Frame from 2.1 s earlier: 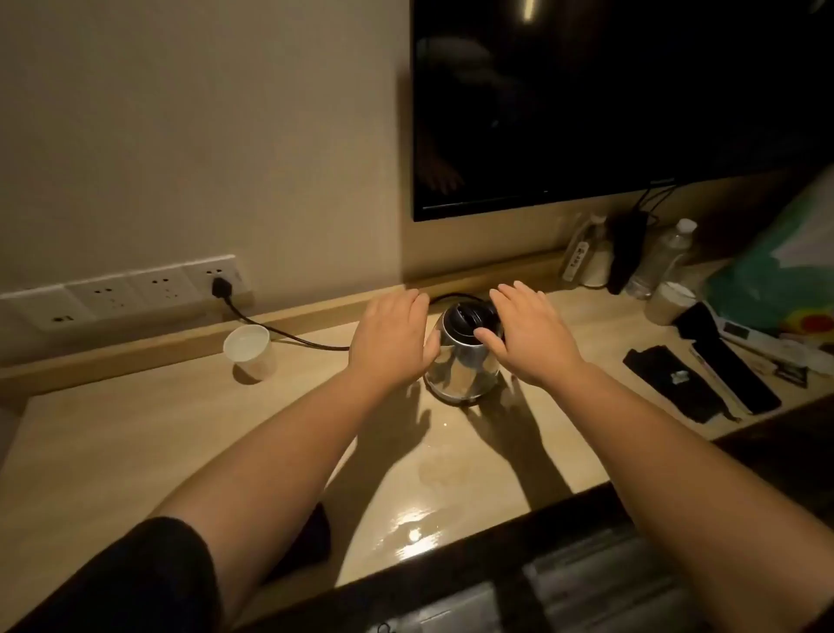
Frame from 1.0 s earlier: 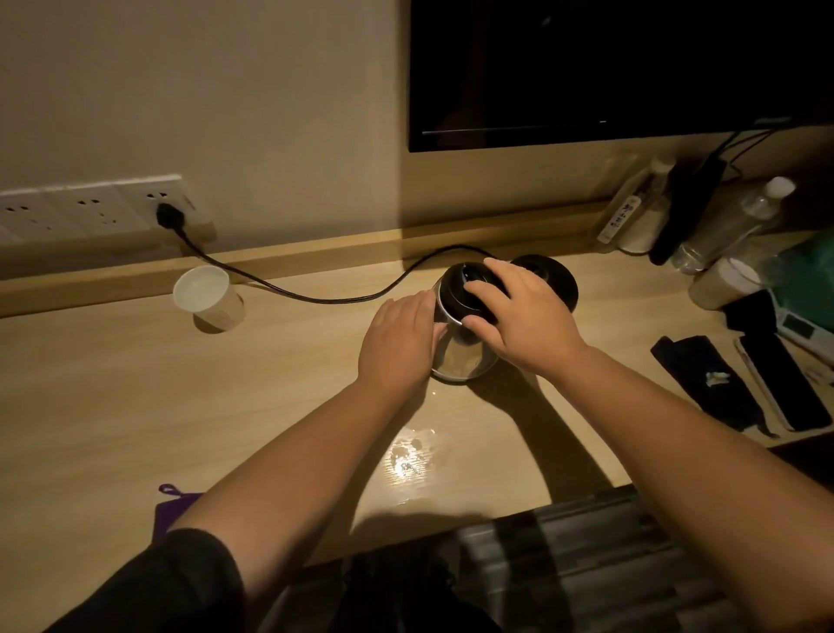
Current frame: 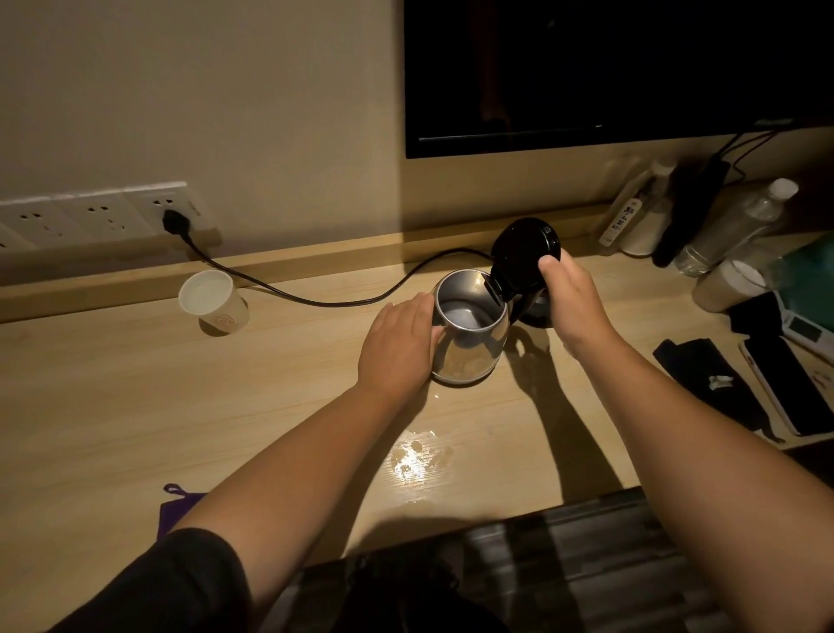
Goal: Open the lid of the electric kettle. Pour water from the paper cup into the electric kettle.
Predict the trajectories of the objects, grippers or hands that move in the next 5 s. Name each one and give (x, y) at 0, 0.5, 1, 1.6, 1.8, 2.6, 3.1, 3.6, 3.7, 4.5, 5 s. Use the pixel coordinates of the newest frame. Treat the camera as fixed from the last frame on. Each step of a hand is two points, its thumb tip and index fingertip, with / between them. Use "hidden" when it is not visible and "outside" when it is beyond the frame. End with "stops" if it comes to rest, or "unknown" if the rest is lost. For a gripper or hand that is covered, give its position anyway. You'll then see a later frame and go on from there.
white paper cup: (214, 301) (214, 301) (214, 301) (214, 301) (214, 301) (214, 301) (211, 297) (215, 297) (226, 298) (391, 268) (419, 265)
left hand: (440, 326)/(430, 299) (440, 326)/(430, 301) (414, 353)/(387, 305) (292, 447)/(249, 396) (253, 461)/(209, 411) (232, 370)/(192, 336) (237, 318)/(186, 287) (241, 309)/(200, 292) (252, 311)/(211, 289) (399, 303)/(378, 237) (419, 297)/(417, 235)
right hand: (541, 258)/(518, 262) (544, 252)/(524, 246) (550, 301)/(575, 278) (358, 437)/(367, 386) (322, 452)/(331, 397) (372, 424)/(410, 391) (371, 423)/(411, 391) (372, 424)/(411, 391) (371, 423)/(410, 391) (372, 425)/(408, 390) (372, 421)/(409, 398)

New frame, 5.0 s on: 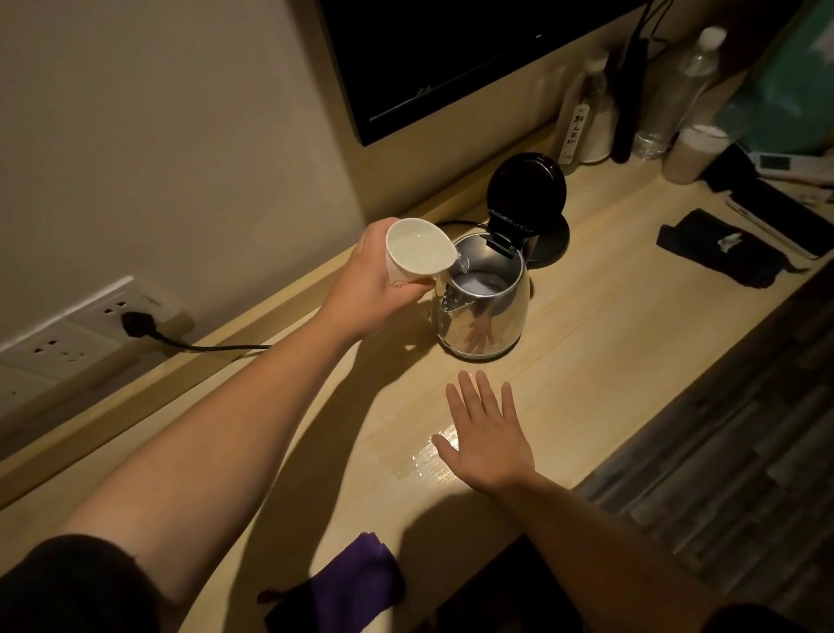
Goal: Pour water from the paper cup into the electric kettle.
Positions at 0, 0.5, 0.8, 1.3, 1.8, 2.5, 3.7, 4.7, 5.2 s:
white paper cup: (418, 252) (433, 247) (435, 247) (435, 248) (432, 246) (434, 244) (439, 238) (449, 236) (453, 238)
left hand: (433, 284)/(403, 223) (439, 280)/(425, 218) (438, 283)/(428, 216) (438, 283)/(430, 217) (433, 281)/(428, 216) (432, 281)/(433, 214) (436, 280)/(443, 206) (442, 282)/(456, 205) (442, 282)/(463, 204)

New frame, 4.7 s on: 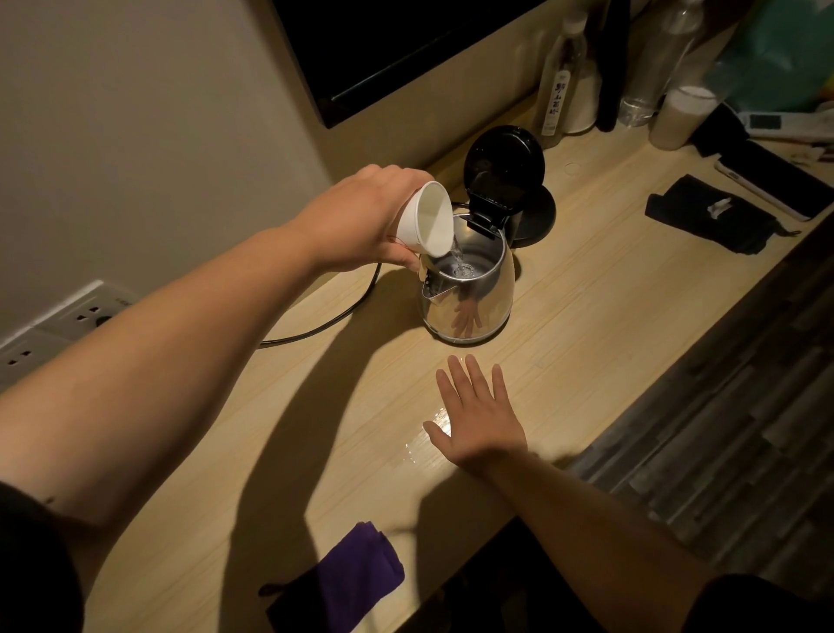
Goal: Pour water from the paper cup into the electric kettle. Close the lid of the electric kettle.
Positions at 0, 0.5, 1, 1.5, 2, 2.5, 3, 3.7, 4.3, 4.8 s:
white paper cup: (425, 219) (429, 221) (433, 221) (436, 221) (439, 222) (440, 209) (278, 400) (202, 429) (203, 370) (207, 374)
left hand: (421, 268)/(431, 186) (421, 268)/(438, 185) (422, 267)/(445, 182) (423, 265)/(451, 181) (427, 261)/(460, 177) (432, 252)/(452, 166) (308, 416)/(246, 374) (232, 445)/(181, 412) (224, 388)/(194, 366) (206, 434)/(164, 418)
right hand: (427, 416)/(442, 364) (428, 417)/(442, 365) (427, 416)/(442, 364) (427, 417)/(442, 365) (427, 416)/(441, 364) (427, 416)/(443, 364) (412, 404)/(430, 365) (215, 396)/(208, 401) (217, 347)/(206, 356) (231, 366)/(249, 346)

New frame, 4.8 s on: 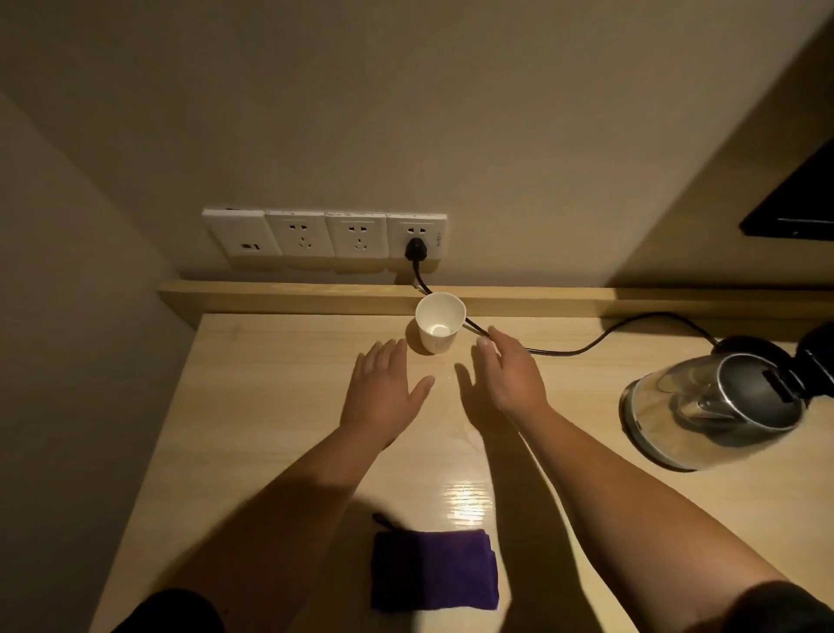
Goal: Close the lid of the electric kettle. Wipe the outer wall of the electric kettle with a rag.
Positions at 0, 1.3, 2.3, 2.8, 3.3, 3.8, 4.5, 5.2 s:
steel electric kettle with black lid: (714, 410) (714, 410) (713, 414) (691, 410) (684, 414) (698, 406) stops
purple rag: (434, 569) (434, 569) (434, 569) (434, 569) (434, 569) (434, 569) (434, 569) (515, 536)
left hand: (430, 371)/(401, 335) (707, 472)/(676, 417) (736, 454)/(726, 391) (718, 458)/(719, 389) (712, 461)/(712, 393) (580, 519)/(560, 469) (479, 600)/(459, 527) (514, 539)/(498, 504)
right hand: (482, 337)/(487, 328) (788, 512)/(776, 469) outside (769, 419)/(743, 385) (755, 435)/(737, 389) (717, 526)/(682, 466) (544, 579)/(549, 516) (632, 556)/(632, 529)

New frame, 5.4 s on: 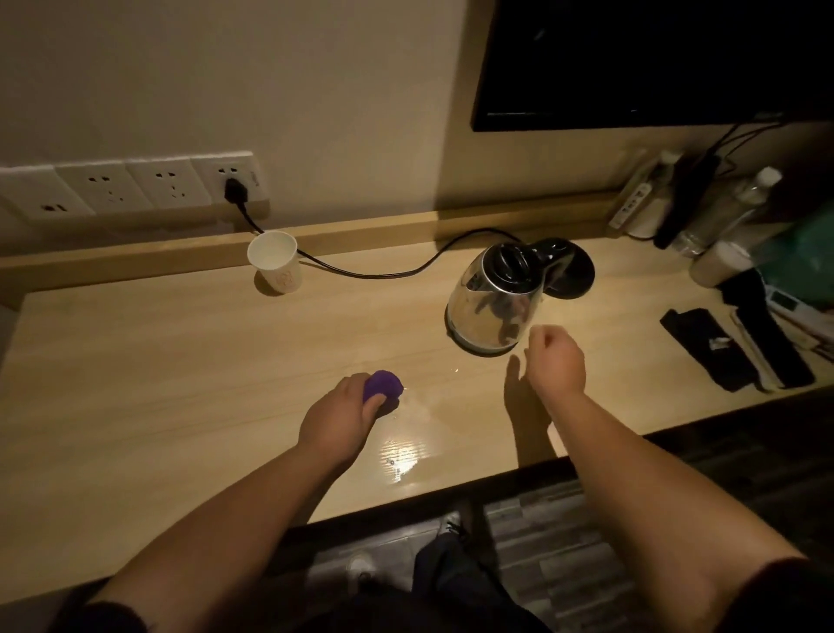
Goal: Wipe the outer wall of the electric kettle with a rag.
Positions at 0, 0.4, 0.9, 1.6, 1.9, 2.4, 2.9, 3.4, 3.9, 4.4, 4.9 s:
steel electric kettle with black lid: (496, 298) (489, 295) (468, 299) (474, 294) (472, 299) (466, 302) (465, 304) (460, 311) (463, 306) (466, 301) (468, 302)
purple rag: (382, 389) (414, 342) (422, 287) (444, 245) (486, 235) (478, 235) (457, 247) (426, 257) (418, 283) (425, 299) (412, 303)
left hand: (380, 390)/(371, 377) (406, 348)/(394, 343) (412, 296)/(396, 291) (440, 258)/(424, 238) (486, 260)/(476, 240) (470, 253)/(460, 246) (450, 267)/(441, 260) (415, 263)/(409, 261) (416, 308)/(407, 292) (428, 329)/(416, 311) (411, 332)/(403, 314)
right hand: (538, 326)/(538, 330) (499, 223)/(530, 213) (447, 206)/(455, 212) (480, 228)/(476, 199) (471, 212)/(468, 197) (471, 217)/(471, 200) (477, 219)/(477, 210) (472, 227)/(476, 211) (493, 236)/(498, 226) (507, 241)/(511, 237) (501, 239)/(505, 231)

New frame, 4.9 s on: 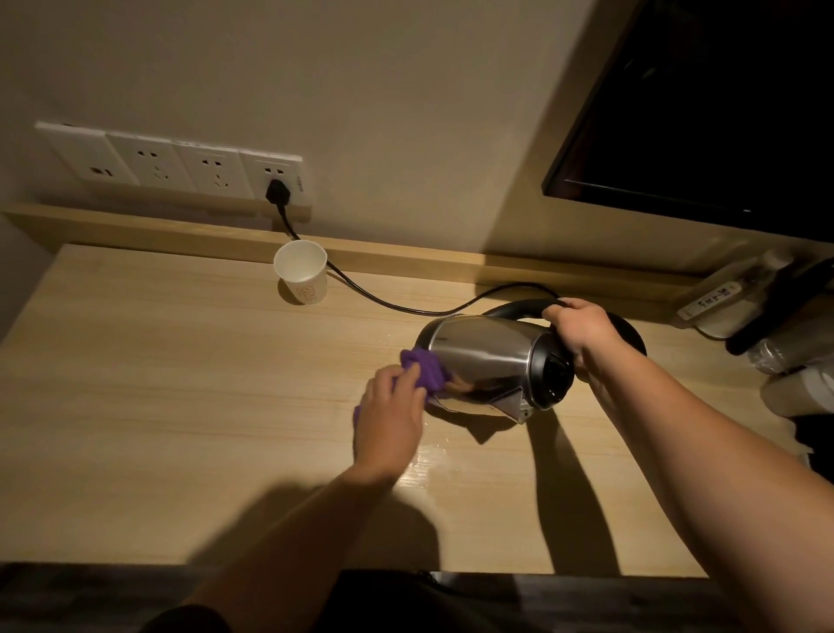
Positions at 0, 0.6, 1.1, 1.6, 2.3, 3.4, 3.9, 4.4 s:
steel electric kettle with black lid: (493, 362) (478, 368) (485, 357) (473, 356) (482, 366) (471, 349) (489, 353) (486, 349)
purple rag: (424, 369) (458, 310) (426, 370) (414, 418) (398, 372) (399, 356) (488, 297) (445, 314)
left hand: (419, 390)/(415, 366) (455, 304)/(461, 298) (422, 391)/(424, 374) (409, 416)/(413, 401) (390, 367)/(393, 349) (395, 343)/(396, 327) (478, 297)/(481, 274) (431, 308)/(432, 304)
right hand: (546, 312)/(553, 301) (523, 301)/(529, 278) (539, 299)/(546, 286) (529, 299)/(537, 290) (564, 310)/(561, 339) (518, 334)/(526, 357) (553, 347)/(549, 371) (556, 349)/(551, 373)

